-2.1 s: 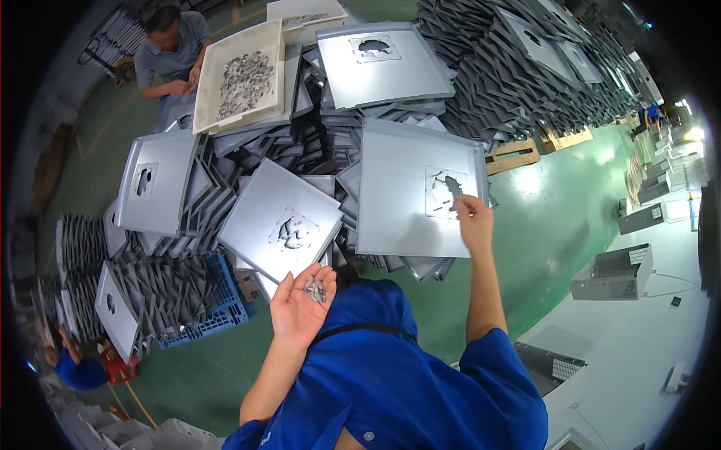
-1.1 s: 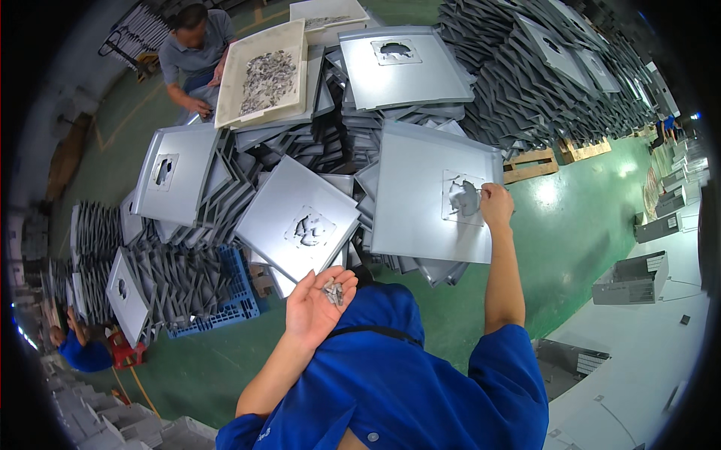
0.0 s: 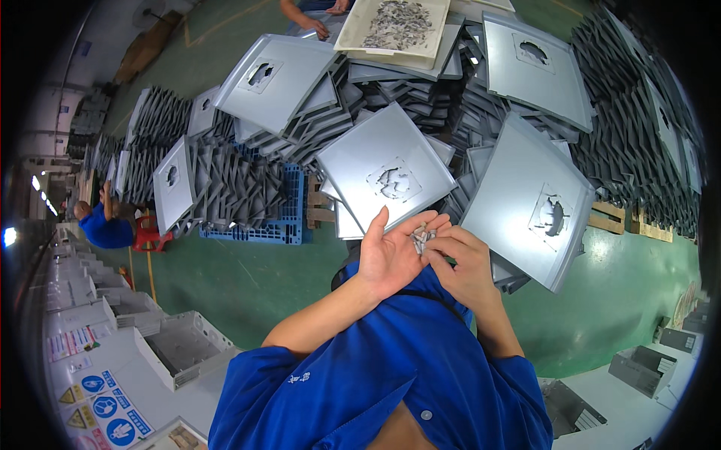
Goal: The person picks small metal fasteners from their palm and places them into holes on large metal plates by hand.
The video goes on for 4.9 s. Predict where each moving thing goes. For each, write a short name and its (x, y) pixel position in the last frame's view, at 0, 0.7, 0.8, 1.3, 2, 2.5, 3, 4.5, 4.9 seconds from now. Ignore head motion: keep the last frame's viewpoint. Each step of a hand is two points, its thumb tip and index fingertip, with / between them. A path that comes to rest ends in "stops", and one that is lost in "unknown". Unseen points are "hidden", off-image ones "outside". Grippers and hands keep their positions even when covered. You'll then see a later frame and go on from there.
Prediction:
handful of small metal fasteners: (421, 238) (416, 237) (411, 240) (411, 239) (410, 239) (410, 245) (409, 247) (410, 243) (412, 241)
left hand: (384, 206)/(437, 211) (385, 207)/(438, 216) (382, 208)/(433, 219) (406, 209)/(446, 221) (408, 222)/(420, 227) (409, 228)/(414, 237) (407, 228)/(414, 237) (410, 227)/(416, 236) (411, 224)/(417, 232)
right hand: (435, 249)/(432, 244) (424, 242)/(423, 237) (416, 245)/(416, 240) (427, 243)/(430, 241) (460, 240)/(457, 233) (558, 241)/(560, 239) (559, 241)/(560, 239) (573, 242)/(574, 246) (563, 257)/(565, 263)

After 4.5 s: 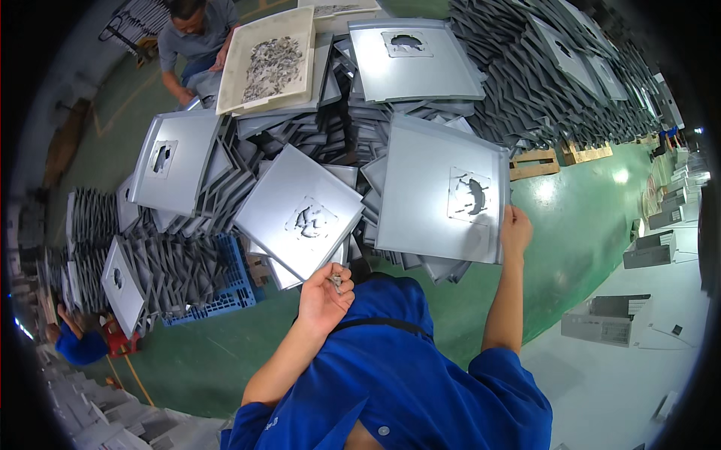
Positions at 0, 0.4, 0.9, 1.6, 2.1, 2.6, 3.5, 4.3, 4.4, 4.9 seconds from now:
large square metal plate with cutout: (443, 189) (446, 189) (451, 195) (357, 170) (123, 291) (124, 295) (122, 276) (119, 291) stops
handful of small metal fasteners: (336, 279) (336, 277) (348, 267) (297, 283) (245, 308) (232, 330) (214, 331) (225, 310) (234, 304) (249, 287)
left hand: (330, 264)/(338, 270) (330, 261)/(337, 267) (342, 248)/(347, 254) (286, 271)/(290, 273) (237, 300)/(239, 301) (227, 328)/(226, 327) (210, 331)/(210, 330) (211, 309)/(211, 302) (222, 300)/(222, 293) (244, 273)/(247, 266)
right hand: (504, 208)/(507, 211) (501, 225)/(505, 229) (519, 231)/(513, 216) (480, 204)/(476, 191) (176, 237)/(169, 215) (135, 256)/(132, 248) (143, 236)/(143, 230) (221, 279)/(219, 278) (231, 267)/(228, 266) (290, 250)/(288, 248)

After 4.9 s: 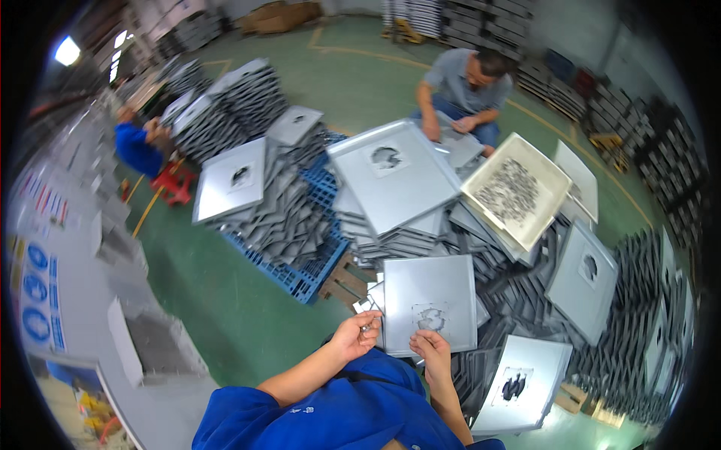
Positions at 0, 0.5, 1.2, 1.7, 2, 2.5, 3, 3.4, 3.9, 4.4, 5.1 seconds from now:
handful of small metal fasteners: (365, 328) (425, 258) hidden hidden hidden hidden hidden hidden hidden hidden (499, 196)
left hand: (373, 316)/(379, 315) (431, 244)/(434, 248) (482, 199)/(480, 194) (473, 217)/(476, 205) (486, 199)/(490, 197) (483, 230)/(484, 208) (493, 232)/(492, 223) (487, 215)/(486, 214) (500, 234)/(500, 215) (500, 230)/(500, 228) (507, 187)/(508, 194)
right hand: (419, 338)/(417, 333) (427, 371)/(428, 366) (426, 391)/(426, 387) (421, 388)/(421, 385) (428, 384)/(427, 381) (425, 385)/(425, 381) stops

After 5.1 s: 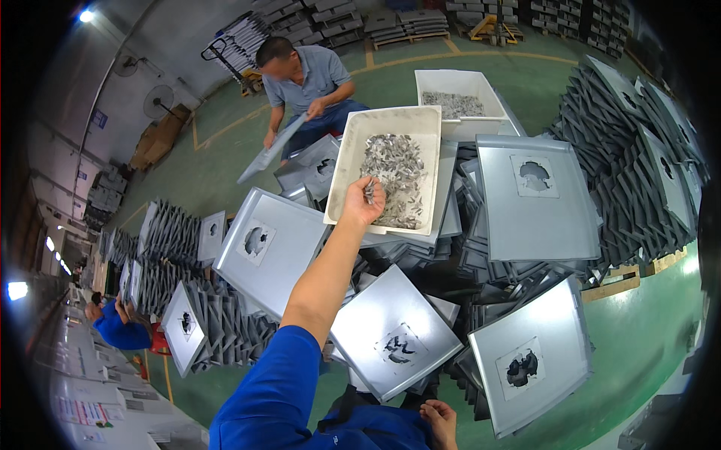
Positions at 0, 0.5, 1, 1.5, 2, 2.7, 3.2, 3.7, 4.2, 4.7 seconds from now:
handful of small metal fasteners: (368, 192) (378, 210) (409, 346) (396, 409) (383, 435) (382, 446) (413, 442) stops
left hand: (371, 176)/(376, 182) (375, 193)/(385, 191) (403, 327)/(425, 323) (395, 394)/(413, 390) (386, 420)/(397, 423) (387, 429)/(397, 432) (415, 424)/(419, 433) (418, 422)/(423, 432) (415, 427)/(422, 433) (411, 424)/(426, 429)
right hand: (427, 407)/(426, 402) (430, 411)/(431, 405) (453, 378)/(453, 372) (406, 412)/(408, 403) (394, 440)/(395, 435) (470, 414)/(470, 410) (514, 364)/(515, 360) (510, 363)/(511, 359) stops

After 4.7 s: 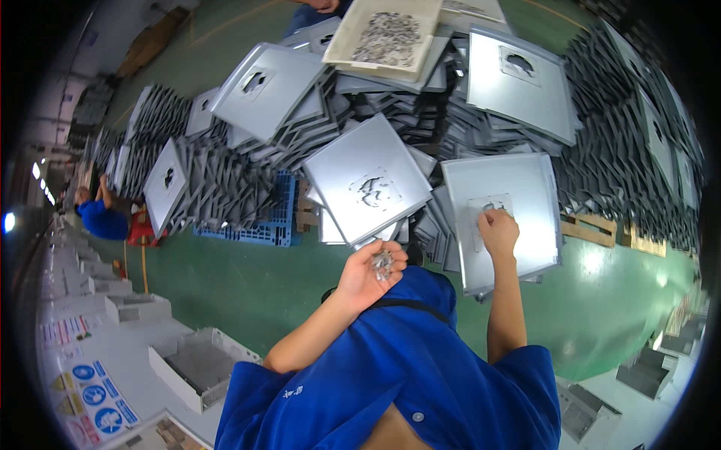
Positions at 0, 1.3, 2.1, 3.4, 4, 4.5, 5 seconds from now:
handful of small metal fasteners: (382, 264) (385, 264) (379, 266) (395, 262) (394, 254) (393, 256) (404, 257)
left hand: (379, 241)/(395, 249) (370, 236)/(406, 236) (375, 246)/(389, 251) (392, 241)/(404, 246) (390, 234)/(405, 238) (395, 241)/(407, 241) (404, 237)/(417, 236)
right hand: (484, 215)/(484, 217) (397, 257)/(399, 253) (491, 247)/(493, 244) (493, 233)/(495, 230) (492, 228)/(497, 227) (391, 262)/(395, 250) (408, 253)/(405, 247)

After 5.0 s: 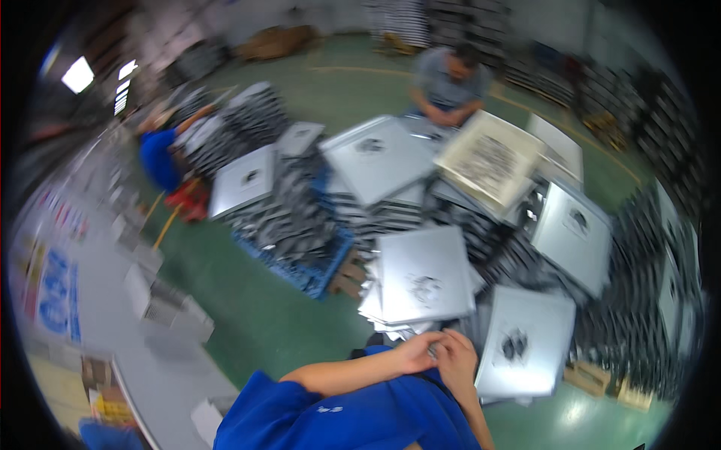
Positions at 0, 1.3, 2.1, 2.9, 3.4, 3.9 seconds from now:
handful of small metal fasteners: (434, 350) (458, 356) (442, 357) (442, 356) (440, 356) hidden
left hand: (440, 334)/(450, 337) (462, 338)/(469, 348) (447, 344)/(453, 353) stops
right hand: (441, 347)/(441, 342) (489, 360)/(487, 354) (518, 370)/(520, 367) (517, 374)/(518, 372) (515, 362)/(517, 359) (516, 363)/(517, 359)

